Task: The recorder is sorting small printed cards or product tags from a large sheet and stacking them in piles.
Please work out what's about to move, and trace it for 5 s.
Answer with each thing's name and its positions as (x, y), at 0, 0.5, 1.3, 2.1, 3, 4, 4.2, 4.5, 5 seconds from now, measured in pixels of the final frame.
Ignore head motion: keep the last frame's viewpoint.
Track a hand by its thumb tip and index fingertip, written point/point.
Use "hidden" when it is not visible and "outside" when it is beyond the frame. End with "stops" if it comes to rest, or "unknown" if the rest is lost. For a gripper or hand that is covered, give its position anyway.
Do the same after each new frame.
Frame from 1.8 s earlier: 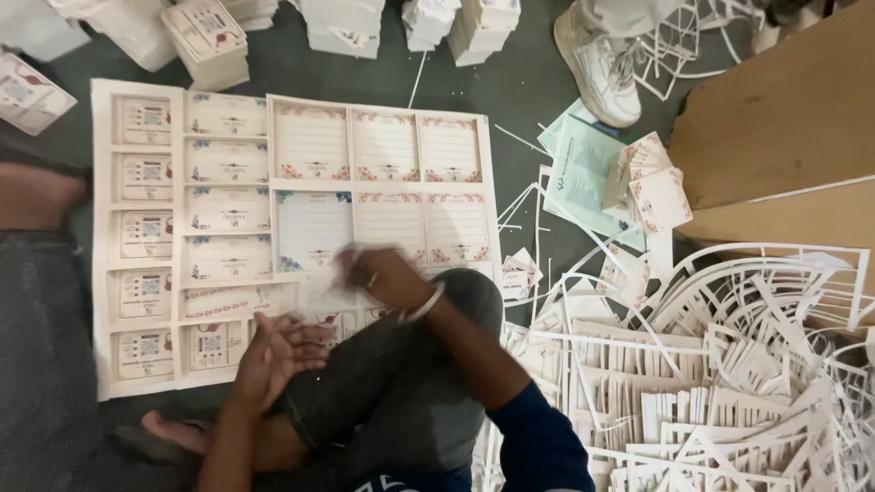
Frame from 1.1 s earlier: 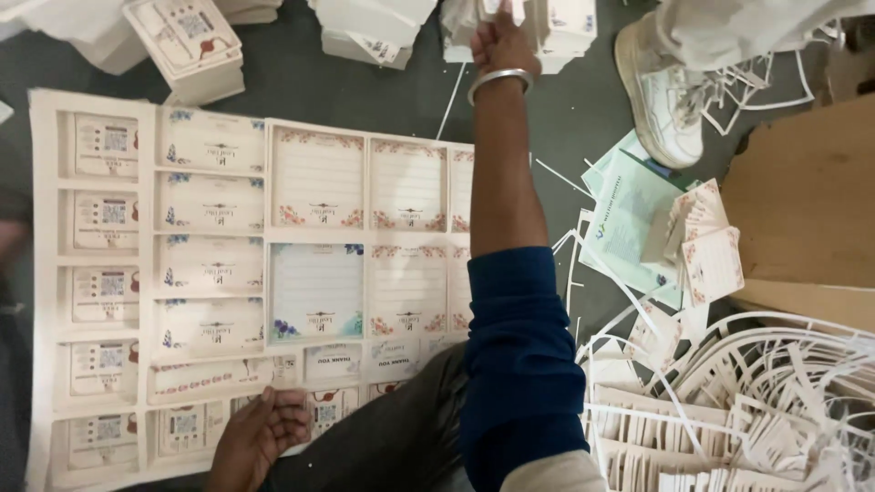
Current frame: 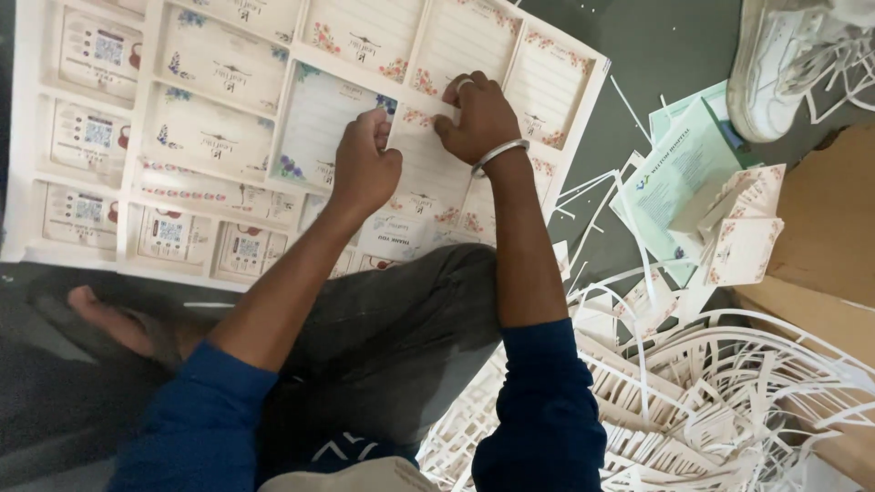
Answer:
stack of orange floral lined cards: (431, 171) (433, 174) (443, 178) (341, 223) (329, 225) stops
stack of orange floral lined cards: (484, 208) (484, 208) (484, 208) (484, 208) (484, 208) (518, 198) (533, 196) (528, 193) (547, 210)
left hand: (390, 152)/(383, 112) (416, 142)/(383, 113) (433, 153)/(441, 146) (411, 95)/(409, 103) (489, 189)/(477, 159) (517, 184)/(514, 172) (518, 190)/(514, 186) (515, 191)/(514, 183) (529, 225)/(529, 203)
right hand: (440, 124)/(453, 102) (443, 128)/(454, 112) (480, 134)/(478, 120) (365, 216)/(383, 173) (560, 140)/(560, 136) (531, 147)/(536, 151) (539, 149)/(539, 159) (534, 153)/(538, 166) (535, 156)/(540, 178)

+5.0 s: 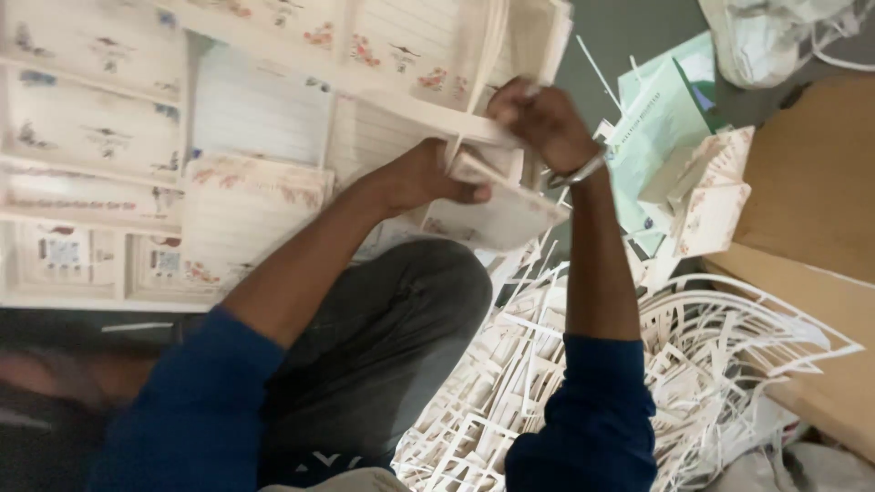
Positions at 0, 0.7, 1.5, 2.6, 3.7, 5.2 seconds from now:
stack of orange floral lined cards: (250, 219) (250, 219) (233, 248) (224, 234) (187, 77) hidden
stack of orange floral lined cards: (498, 205) (638, 218) (152, 289) (109, 294) (66, 103) hidden
left hand: (487, 197)/(487, 169) (454, 94)/(427, 124) (192, 273)/(128, 220) (204, 258)/(158, 214) (115, 152)/(108, 96) unknown
right hand: (492, 114)/(498, 139) (629, 238)/(681, 216) (225, 251)/(237, 164) (228, 264)/(235, 173) (276, 147)/(281, 112) (308, 127)/(290, 124)

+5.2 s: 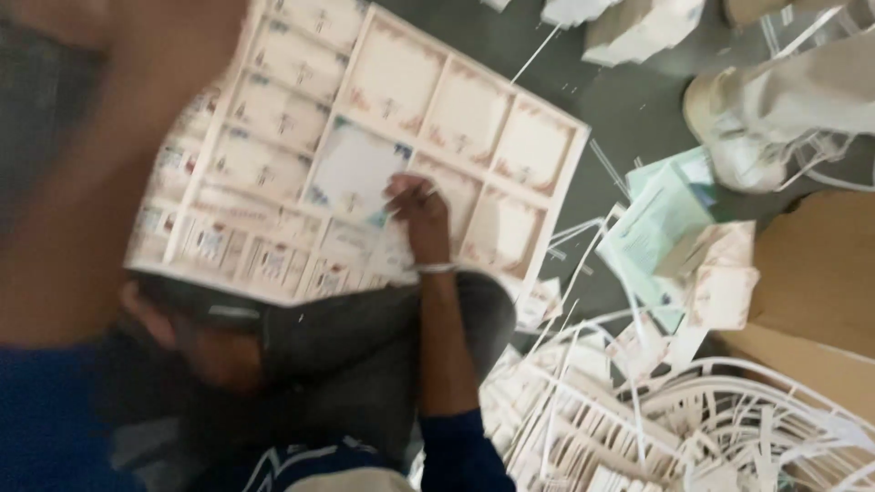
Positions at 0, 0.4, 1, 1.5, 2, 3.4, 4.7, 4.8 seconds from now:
small stack of thank-you cards: hidden (385, 254) (385, 254) (385, 254) (384, 262) (373, 266) (382, 276) (362, 269)
right hand: (411, 180)/(397, 179) (426, 198)/(424, 193) (389, 246)/(397, 232) (391, 252)/(402, 235) (388, 254)/(399, 235) (387, 244)/(391, 248) (368, 283)/(368, 264) (361, 279)/(360, 248)

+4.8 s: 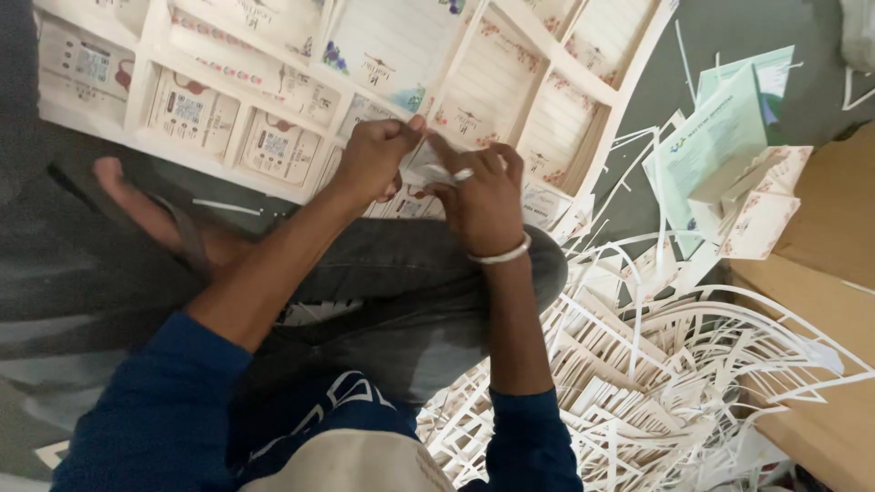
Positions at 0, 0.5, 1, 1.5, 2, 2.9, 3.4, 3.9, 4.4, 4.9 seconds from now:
small stack of thank-you cards: (429, 171) (421, 165) (451, 289) (419, 336) (424, 347) stops
small stack of thank-you cards: hidden hidden (440, 159) (440, 159) (437, 168) (461, 166) (429, 334) stops
small stack of thank-you cards: hidden hidden (487, 182) (487, 182) (487, 182) (487, 182) (487, 182) (487, 182) (477, 193) (511, 230)
left hand: (422, 119)/(420, 154) (419, 115)/(413, 158) (427, 132)/(421, 143) (429, 145)/(422, 142) (431, 146)/(424, 158) (415, 136)/(425, 152) (421, 163)/(400, 124) (457, 201)/(466, 158) (455, 203)/(460, 158) (456, 199)/(473, 169)
right hand: (428, 184)/(436, 145) (425, 176)/(429, 138) (457, 296)/(453, 268) (413, 344)/(418, 275) (447, 145)/(451, 137) (471, 175)/(487, 165) (440, 337)/(445, 302) (490, 200)/(497, 167) (485, 204)/(502, 176) (521, 232)/(535, 217)

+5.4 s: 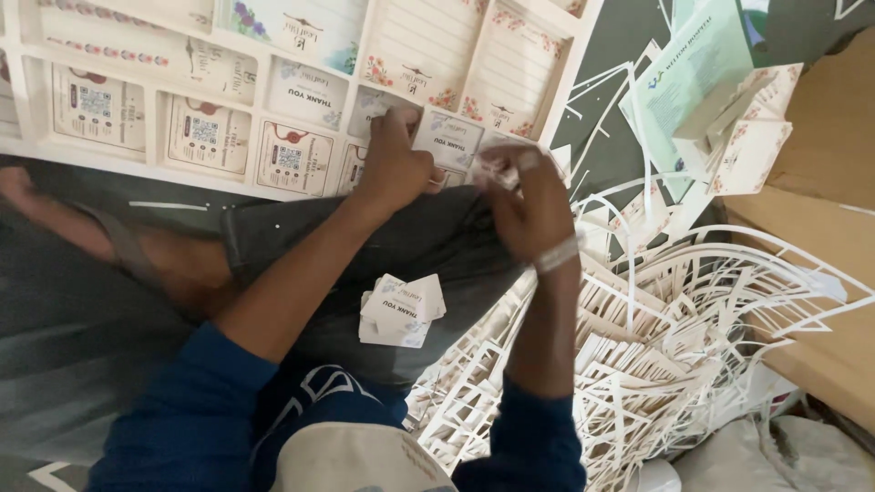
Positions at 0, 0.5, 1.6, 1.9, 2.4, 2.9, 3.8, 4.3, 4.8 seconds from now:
small stack of thank-you cards: (448, 139) (448, 139) (458, 155) (455, 161) (438, 157) (436, 156) (483, 160) (383, 326) (397, 324)
left hand: (434, 157)/(421, 117) (432, 154)/(420, 126) (451, 147)/(441, 152) (447, 123)/(435, 155) (432, 106)/(427, 146) (432, 108)/(430, 139) (425, 107)/(435, 133) (436, 146)/(426, 133) (468, 171)/(481, 154)
right hand: (479, 180)/(485, 158) (453, 107)/(476, 132) (466, 85)/(486, 92) (466, 87)/(490, 96) (442, 170)/(450, 137) (440, 167)/(450, 138) (477, 165)/(498, 156) (377, 365)/(376, 336) (541, 174)/(550, 162)

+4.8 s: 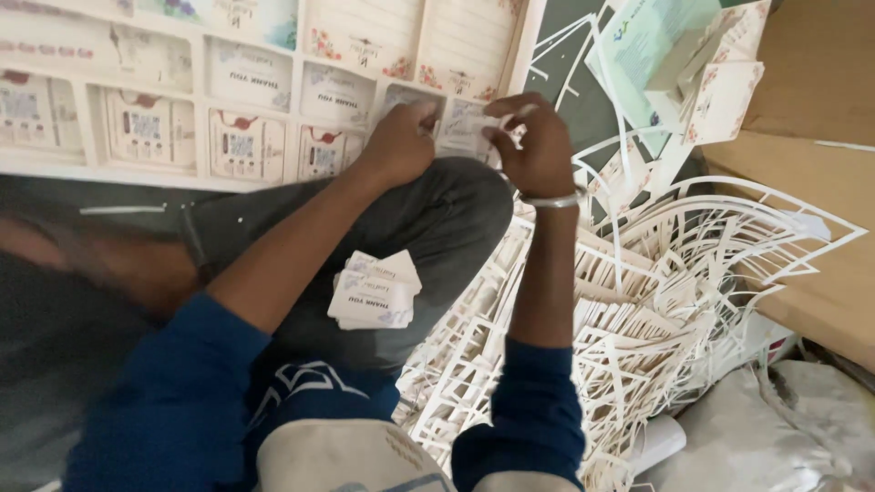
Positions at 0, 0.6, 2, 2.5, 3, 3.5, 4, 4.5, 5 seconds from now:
small stack of thank-you cards: (468, 128) (466, 128) (434, 263) (395, 241) stops
small stack of thank-you cards: hidden hidden (471, 119) (471, 119) (461, 119) (472, 120) (466, 122) (445, 124) (488, 124)
left hand: (422, 136)/(434, 118) (431, 136)/(447, 116) (442, 139)/(439, 122) (437, 131)/(427, 101) (441, 133)/(446, 115) (439, 147)/(446, 136) (456, 105)/(439, 127) (444, 97)/(441, 135) (424, 93)/(431, 113)
right hand: (490, 125)/(497, 112) (473, 151)/(487, 141) (468, 248)/(462, 236) (466, 117)/(469, 94) (471, 105)/(482, 104) (475, 104)/(484, 102) (467, 103)/(488, 109) (456, 137)/(457, 118) (495, 148)/(503, 132)

